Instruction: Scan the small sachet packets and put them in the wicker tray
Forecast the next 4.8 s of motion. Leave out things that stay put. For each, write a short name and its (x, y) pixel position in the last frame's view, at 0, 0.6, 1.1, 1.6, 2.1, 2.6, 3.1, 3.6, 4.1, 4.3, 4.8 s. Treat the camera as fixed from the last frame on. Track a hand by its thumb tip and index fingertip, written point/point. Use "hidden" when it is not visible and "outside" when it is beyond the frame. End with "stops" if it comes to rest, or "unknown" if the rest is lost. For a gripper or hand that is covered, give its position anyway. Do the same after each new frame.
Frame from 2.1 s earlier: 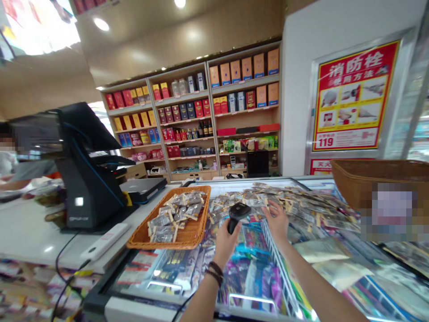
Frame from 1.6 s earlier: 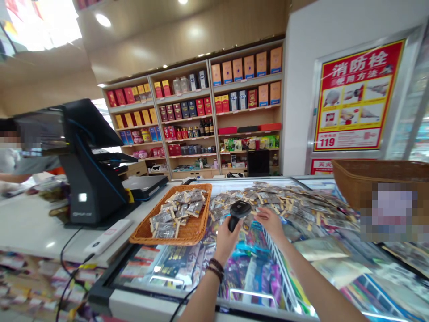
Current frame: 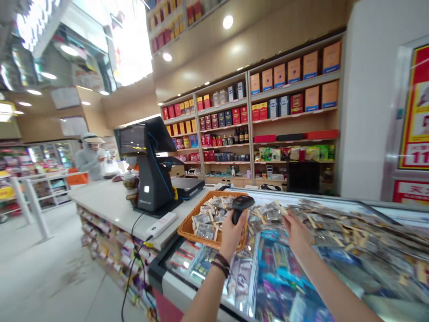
black handheld barcode scanner: (241, 205) (186, 218) (251, 210) (277, 223) (284, 227) (282, 226) (278, 223) (229, 199) (199, 210) (213, 211) (277, 216)
small clear sachet packet: (271, 213) (222, 218) hidden hidden hidden hidden hidden hidden hidden hidden hidden
small clear sachet packet: hidden hidden hidden (327, 239) (305, 237) (304, 235) (304, 234) (263, 224) (231, 216) hidden hidden
left hand: (245, 212)/(242, 220) (189, 224)/(188, 232) (255, 218)/(250, 227) (282, 231)/(277, 238) (287, 238)/(282, 242) (287, 236)/(281, 243) (284, 233)/(278, 240) (234, 206)/(231, 214) (205, 216)/(202, 225) (219, 216)/(215, 227) (285, 224)/(277, 233)
right hand: (283, 213)/(287, 215) (227, 214)/(227, 212) (333, 229)/(333, 225) (323, 241)/(333, 239) (312, 234)/(316, 236) (313, 232)/(312, 232) (313, 232)/(316, 233) unknown

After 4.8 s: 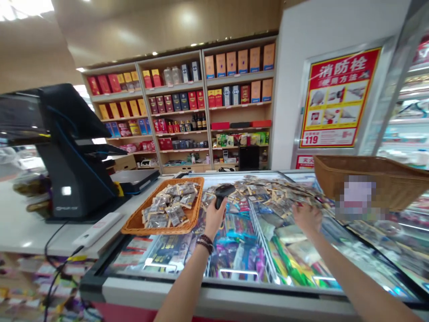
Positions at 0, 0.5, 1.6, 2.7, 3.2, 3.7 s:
small clear sachet packet: hidden (247, 205) (243, 202) (189, 193) hidden hidden
right hand: (293, 204)/(297, 200) (248, 206)/(251, 206) (246, 203)/(250, 201) (202, 198)/(198, 194) (294, 196)/(296, 192) (333, 213)/(339, 217)

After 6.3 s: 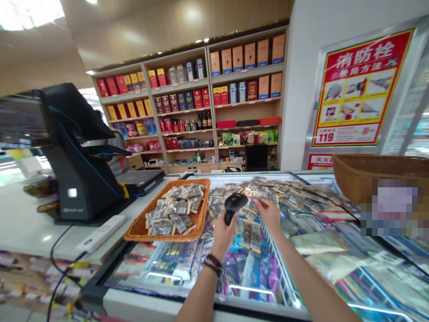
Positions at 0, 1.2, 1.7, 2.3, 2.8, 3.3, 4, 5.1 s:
black handheld barcode scanner: (234, 204) (181, 189) (167, 203) (232, 200) (238, 205) (237, 205) (233, 203) (171, 200)
small clear sachet packet: (250, 205) (210, 192) (190, 203) hidden hidden hidden hidden hidden
small clear sachet packet: hidden hidden hidden (255, 206) (252, 205) (264, 198) (262, 197) (188, 201)
left hand: (237, 213)/(234, 219) (186, 196)/(186, 205) (173, 209)/(171, 219) (237, 207)/(233, 215) (242, 213)/(238, 220) (241, 214)/(236, 221) (238, 211)/(234, 219) (175, 206)/(173, 216)
right hand: (255, 198)/(254, 202) (217, 186)/(218, 191) (224, 197)/(220, 194) (264, 206)/(266, 207) (251, 205)/(257, 206) (265, 203)/(269, 202) (264, 202)/(267, 203) (228, 199)/(225, 201)

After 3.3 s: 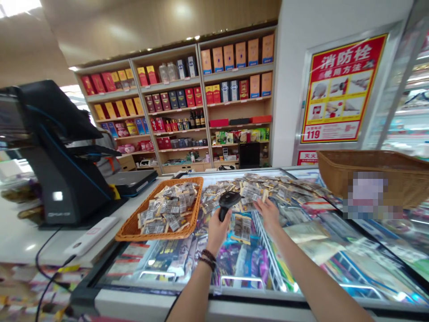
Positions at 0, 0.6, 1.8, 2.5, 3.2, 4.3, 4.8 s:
black handheld barcode scanner: (228, 200) (224, 199) (162, 198) (227, 201) (238, 206) hidden (144, 203)
small sachet packet with tan edges: (241, 229) (241, 229) (241, 229) (247, 216) (260, 195) (189, 189) (186, 196)
small clear sachet packet: (253, 193) (252, 192) (180, 199) hidden hidden hidden hidden
left hand: (231, 209)/(228, 216) (228, 206)/(225, 214) (167, 203)/(165, 214) (231, 207)/(227, 215) (239, 215)/(236, 221) unknown
right hand: (255, 198)/(259, 197) (254, 197)/(257, 198) (220, 196)/(217, 198) (249, 211)/(255, 207) (266, 200)/(267, 200) (193, 188)/(196, 189) (196, 195)/(194, 199)

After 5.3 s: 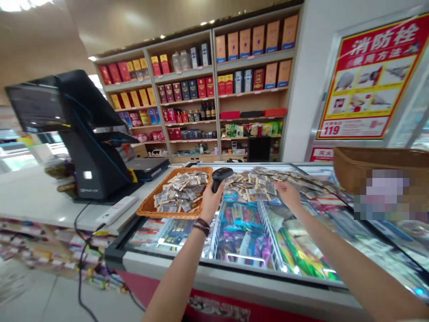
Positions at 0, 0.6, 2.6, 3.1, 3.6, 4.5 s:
black handheld barcode scanner: (221, 176) (238, 189) (142, 186) (178, 178) (234, 181) (238, 188)
small clear sachet packet: (269, 187) (260, 189) (179, 184) hidden hidden hidden
left hand: (225, 181)/(220, 190) (241, 196)/(238, 201) (146, 190)/(148, 197) (182, 183)/(181, 190) (237, 186)/(234, 193) (241, 194)/(239, 199)
right hand: (275, 185)/(272, 187) (263, 191)/(267, 189) (183, 174)/(185, 173) (234, 173)/(233, 174) (278, 187)/(278, 185) (251, 187)/(259, 186)

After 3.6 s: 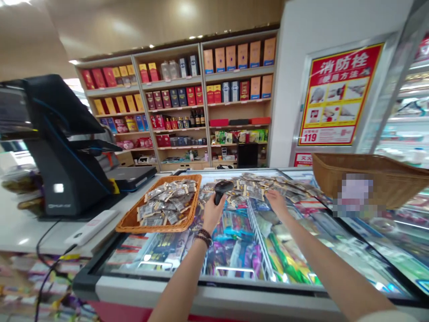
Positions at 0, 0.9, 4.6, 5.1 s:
black handheld barcode scanner: (222, 189) (227, 196) hidden (233, 199)
left hand: (225, 194)/(222, 201) (230, 202)/(227, 206) unknown
right hand: (266, 193)/(265, 191) (240, 194)/(248, 193) (247, 196)/(247, 197) (249, 191)/(245, 189)

